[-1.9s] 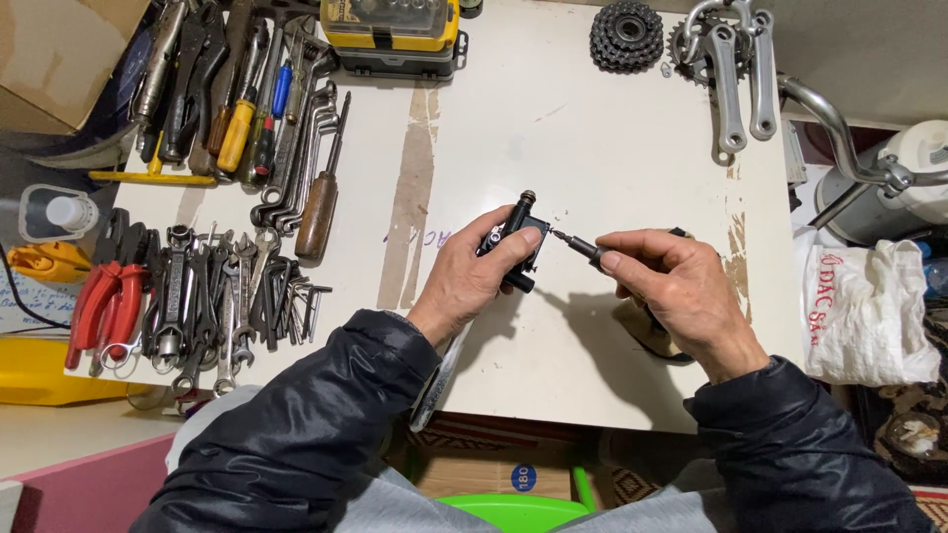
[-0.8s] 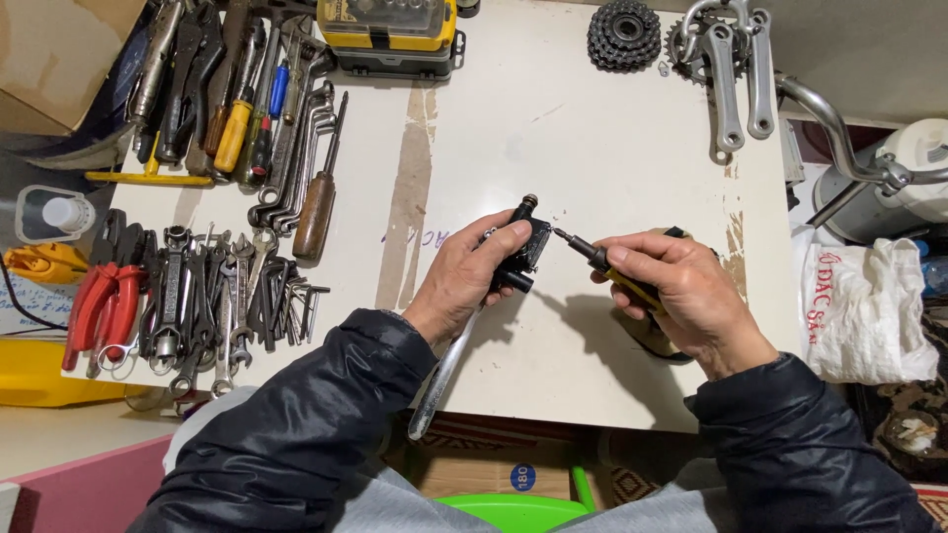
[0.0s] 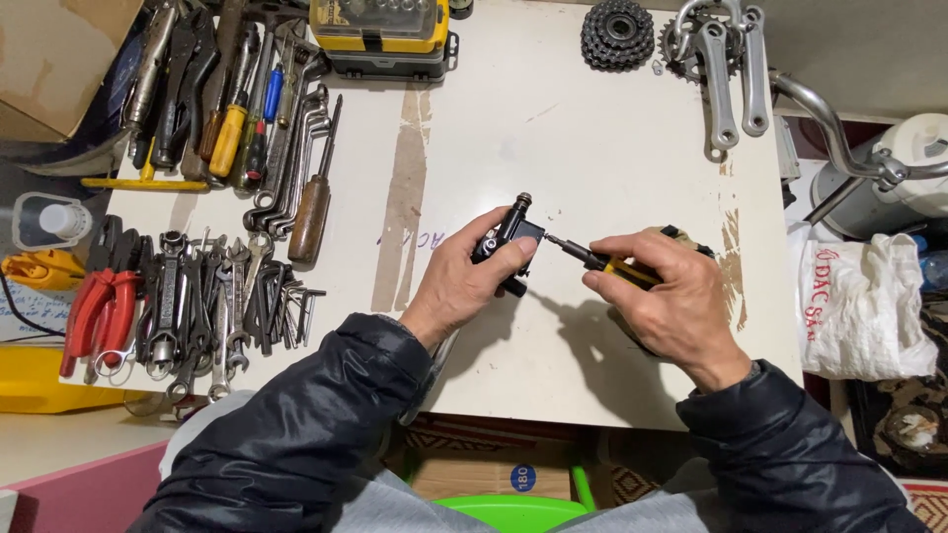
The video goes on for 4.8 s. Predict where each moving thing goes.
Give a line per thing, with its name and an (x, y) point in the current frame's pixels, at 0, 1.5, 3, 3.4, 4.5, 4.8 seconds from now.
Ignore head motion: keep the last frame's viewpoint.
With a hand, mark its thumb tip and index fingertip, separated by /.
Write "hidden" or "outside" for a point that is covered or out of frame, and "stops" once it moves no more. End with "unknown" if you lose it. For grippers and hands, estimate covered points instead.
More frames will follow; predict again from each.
right hand: (588, 275)/(594, 245) (611, 248)/(621, 237) (626, 238)/(618, 240) (628, 230)/(613, 240) (605, 260)/(615, 230) (618, 241)/(617, 232)

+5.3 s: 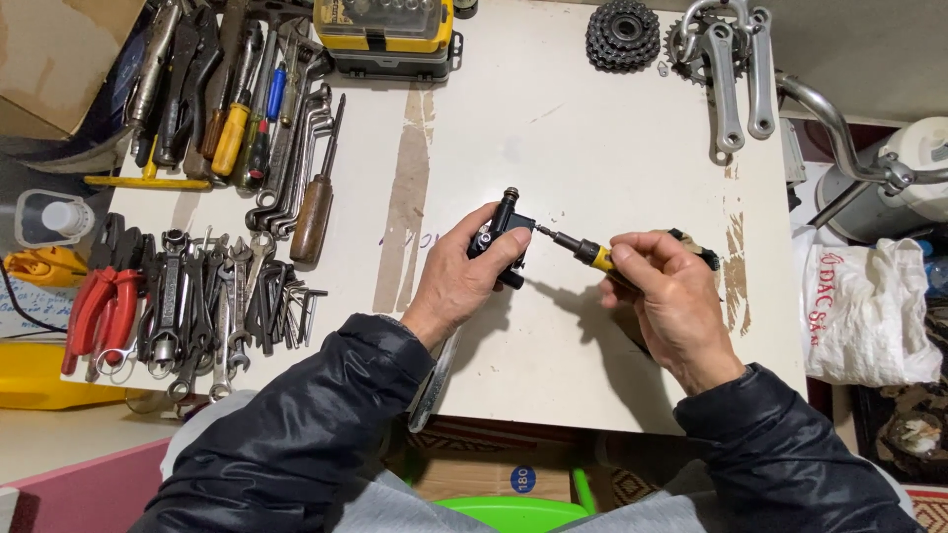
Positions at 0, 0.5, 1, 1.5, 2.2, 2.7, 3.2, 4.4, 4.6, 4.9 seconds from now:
black brake master cylinder with silver lever: (502, 246) (503, 249) (504, 257) (503, 257) (515, 263) (512, 265) stops
small dark screw: hidden hidden hidden hidden hidden (543, 235) hidden (574, 216) stops
left hand: (528, 233)/(505, 211) (526, 232)/(507, 215) (511, 217)/(516, 229) (509, 214)/(512, 236) (522, 224)/(519, 230) (526, 229)/(515, 229) (519, 225)/(509, 227) (524, 225)/(512, 222) stops
right hand: (618, 246)/(616, 243) (604, 263)/(602, 247) (611, 259)/(613, 239) (599, 269)/(609, 250) (556, 242)/(560, 230) (548, 244)/(546, 243) (588, 210)/(589, 210) (532, 269)/(531, 276) stops

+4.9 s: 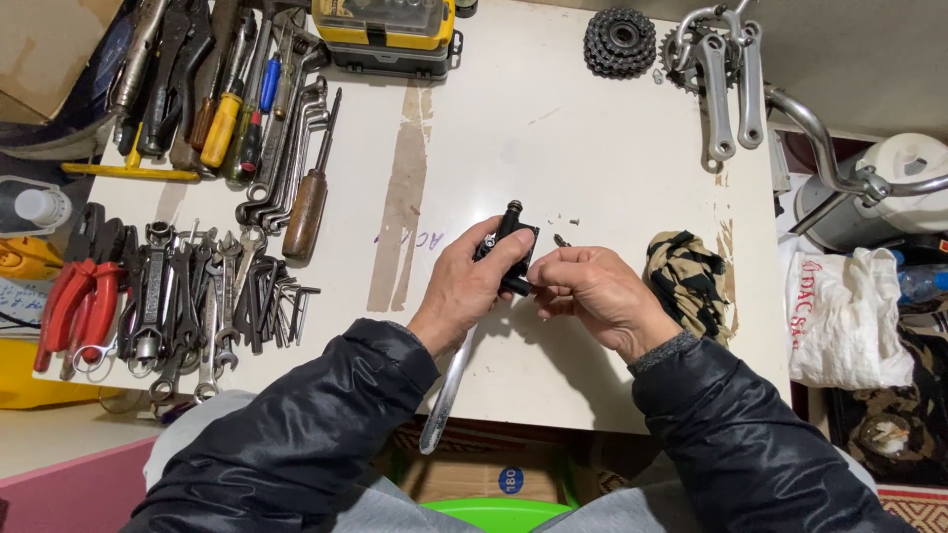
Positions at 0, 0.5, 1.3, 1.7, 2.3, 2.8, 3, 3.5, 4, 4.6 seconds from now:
black brake master cylinder with silver lever: (508, 264) (505, 262) (494, 240) (497, 244) (496, 242) (497, 246) stops
black reservoir cap: (532, 249) (527, 244) (517, 220) (522, 224) (523, 225) (523, 231) stops
left hand: (529, 234)/(513, 226) (519, 225)/(507, 226) (502, 201)/(502, 198) (505, 208)/(502, 203) (515, 216)/(504, 198) (524, 219)/(507, 204) (522, 219)/(506, 203) (523, 219)/(505, 204) (524, 220)/(505, 205) (516, 218)/(504, 212)
right hand: (533, 278)/(529, 278) (574, 284)/(591, 262) (601, 300)/(584, 298) (604, 294)/(586, 291) (586, 302)/(584, 280) (591, 276)/(596, 256) (590, 276)/(601, 251) (591, 277)/(596, 253) (585, 286)/(589, 259) (582, 303)/(584, 260)

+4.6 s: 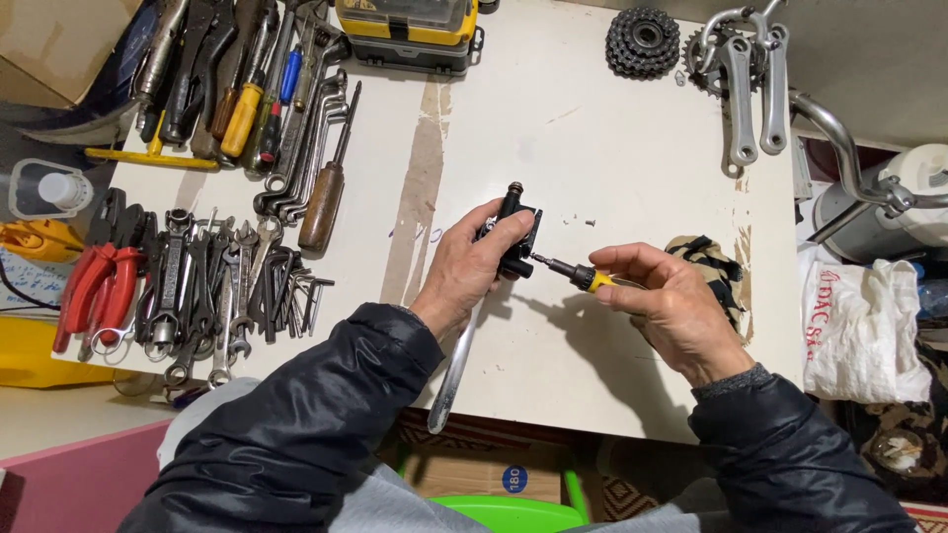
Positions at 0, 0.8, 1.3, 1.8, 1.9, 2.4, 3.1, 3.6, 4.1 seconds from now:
black brake master cylinder with silver lever: (508, 246) (497, 250) (471, 264) (476, 281) (477, 283) (464, 282) (467, 280) (467, 277) (456, 280)
black reservoir cap: (535, 231) (520, 226) (493, 243) (497, 268) (500, 270) (559, 248) (609, 210) (588, 226) (588, 226)
left hand: (526, 214)/(514, 207) (503, 202)/(507, 206) (460, 228)/(474, 212) (480, 262)/(479, 230) (488, 264)/(483, 229) (473, 255)/(473, 233) (460, 243)/(473, 234) (448, 232)/(478, 241) (423, 245)/(464, 239)
right hand: (590, 302)/(593, 258) (599, 293)/(603, 264) (555, 288)/(565, 276) (507, 290)/(502, 299) (510, 292)/(505, 299) (566, 270)/(562, 273) (632, 218)/(641, 222) (569, 261)/(574, 250) (453, 377)/(462, 326)

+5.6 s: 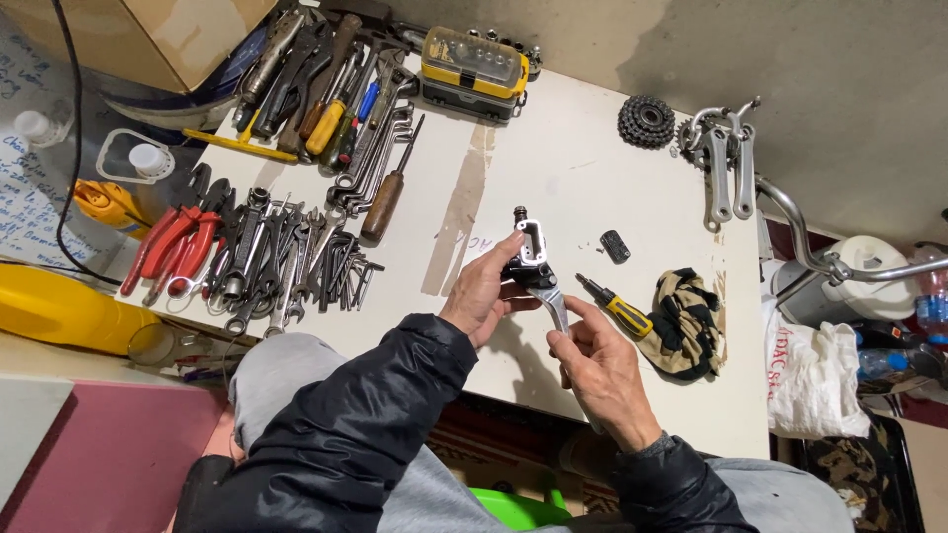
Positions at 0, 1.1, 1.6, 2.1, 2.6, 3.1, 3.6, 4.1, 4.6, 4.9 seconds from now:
left hand: (519, 231)/(528, 245) (520, 240)/(537, 236) (518, 237)/(539, 237) (520, 236)/(543, 239) (507, 230)/(542, 246) (526, 242)/(547, 249) (537, 246)/(536, 252) (537, 250)/(528, 253) (537, 262)/(534, 258) (535, 263)/(530, 257)
right hand: (556, 338)/(562, 301) (558, 341)/(568, 299) (565, 336)/(561, 298) (564, 336)/(562, 299) (560, 341)/(568, 300) (558, 341)/(565, 298) (542, 340)/(554, 300) (536, 341)/(550, 302) stops

